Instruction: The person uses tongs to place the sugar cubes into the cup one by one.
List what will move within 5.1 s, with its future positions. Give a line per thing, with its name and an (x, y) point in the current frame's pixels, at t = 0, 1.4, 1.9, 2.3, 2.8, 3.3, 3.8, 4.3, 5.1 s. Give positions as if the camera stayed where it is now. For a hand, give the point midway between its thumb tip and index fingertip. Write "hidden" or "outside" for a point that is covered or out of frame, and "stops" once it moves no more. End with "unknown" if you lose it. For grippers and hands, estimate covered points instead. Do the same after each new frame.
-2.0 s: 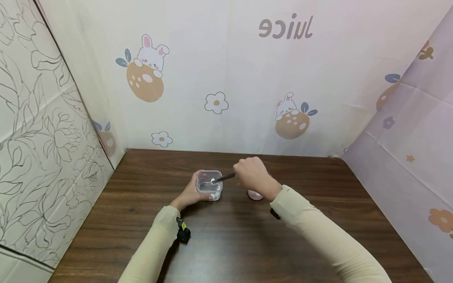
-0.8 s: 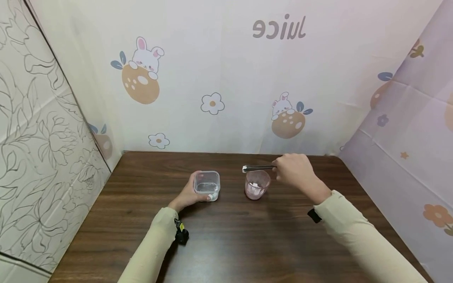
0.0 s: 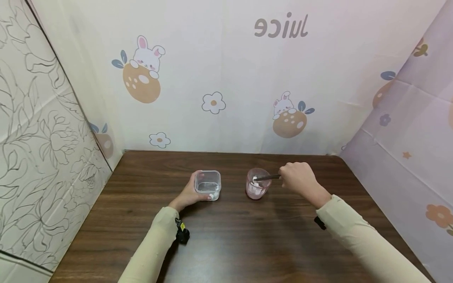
metal tongs: (269, 178) (272, 173) (261, 168) (242, 169) (223, 177) (218, 183) (216, 185) stops
right hand: (291, 181) (297, 177) (284, 172) (269, 172) (245, 176) (237, 178) (230, 179) stops

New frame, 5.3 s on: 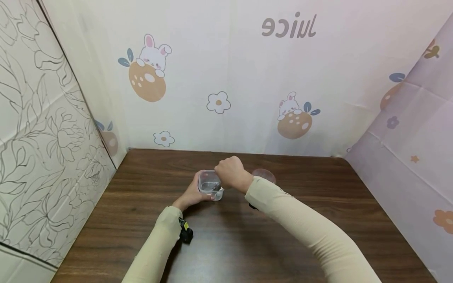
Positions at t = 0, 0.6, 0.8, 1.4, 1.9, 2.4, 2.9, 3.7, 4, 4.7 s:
metal tongs: (217, 188) (219, 187) (218, 187) (221, 185) (223, 179) (230, 174) (243, 168) (267, 165) (275, 167) (277, 179)
white sugar cube: hidden hidden hidden (214, 188) (213, 183) (217, 177) (229, 171) (251, 167) (260, 169) (265, 182)
right hand: (231, 179) (232, 179) (231, 178) (236, 176) (241, 173) (252, 170) (267, 169) (292, 167) (299, 170) (299, 180)

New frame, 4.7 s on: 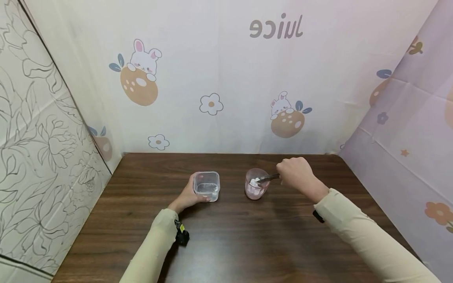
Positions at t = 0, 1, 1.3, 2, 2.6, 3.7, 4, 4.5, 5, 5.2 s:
metal tongs: (270, 178) (269, 175) (266, 170) (235, 171) (218, 182) (211, 187) (210, 188) (211, 188) (215, 181) (218, 179)
right hand: (292, 178) (291, 175) (290, 171) (259, 169) (237, 177) (224, 182) (224, 183) (227, 183) (234, 175) (239, 174)

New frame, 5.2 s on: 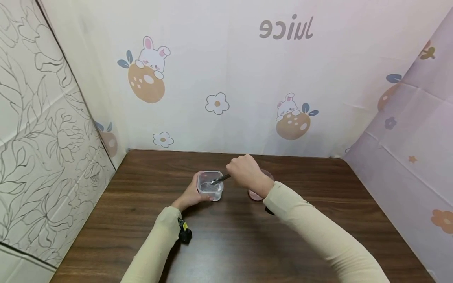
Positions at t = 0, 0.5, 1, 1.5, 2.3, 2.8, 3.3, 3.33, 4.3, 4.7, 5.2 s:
metal tongs: (223, 178) (230, 174) (241, 170) (257, 167) (276, 173) (272, 182) (270, 183) (270, 183) (268, 167) (252, 169) (234, 175)
white sugar cube: (212, 182) (218, 177) (227, 173) (241, 170) (260, 174) (257, 182) (257, 182) (257, 182) (257, 182) (257, 182) hidden
right hand: (244, 174) (252, 173) (263, 171) (278, 170) (297, 175) (292, 184) (291, 186) (291, 186) (288, 169) (275, 172) (257, 175)

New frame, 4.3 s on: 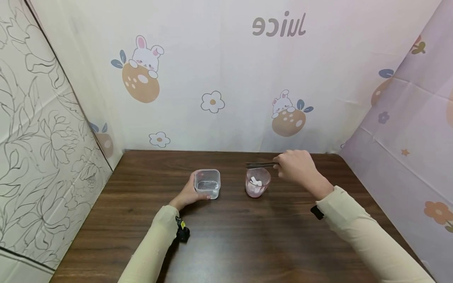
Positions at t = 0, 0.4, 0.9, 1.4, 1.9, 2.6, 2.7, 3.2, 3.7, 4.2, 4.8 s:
metal tongs: (264, 164) (248, 167) (230, 172) (220, 178) (217, 183) (213, 188) (213, 187) (214, 186) (215, 181) (219, 172) (233, 162)
white sugar cube: hidden hidden hidden hidden hidden hidden hidden hidden (208, 185) (207, 177) (217, 165)
right hand: (284, 166) (271, 169) (253, 172) (238, 172) (232, 175) (224, 178) (224, 178) (228, 176) (232, 174) (243, 170) (252, 164)

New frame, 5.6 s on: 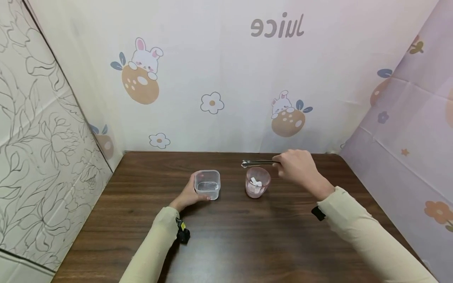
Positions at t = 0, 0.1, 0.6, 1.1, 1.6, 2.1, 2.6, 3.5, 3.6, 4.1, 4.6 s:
metal tongs: (262, 163) (266, 164) (273, 176) (269, 180) (268, 180) (268, 179) (267, 179) (251, 204) (251, 205) (248, 209) (247, 211)
white sugar cube: (244, 163) (248, 164) (255, 177) (253, 180) stops
right hand: (281, 164) (285, 165) (292, 178) (292, 184) (290, 184) (292, 183) (288, 182) (266, 205) (265, 207) (263, 211) (262, 212)

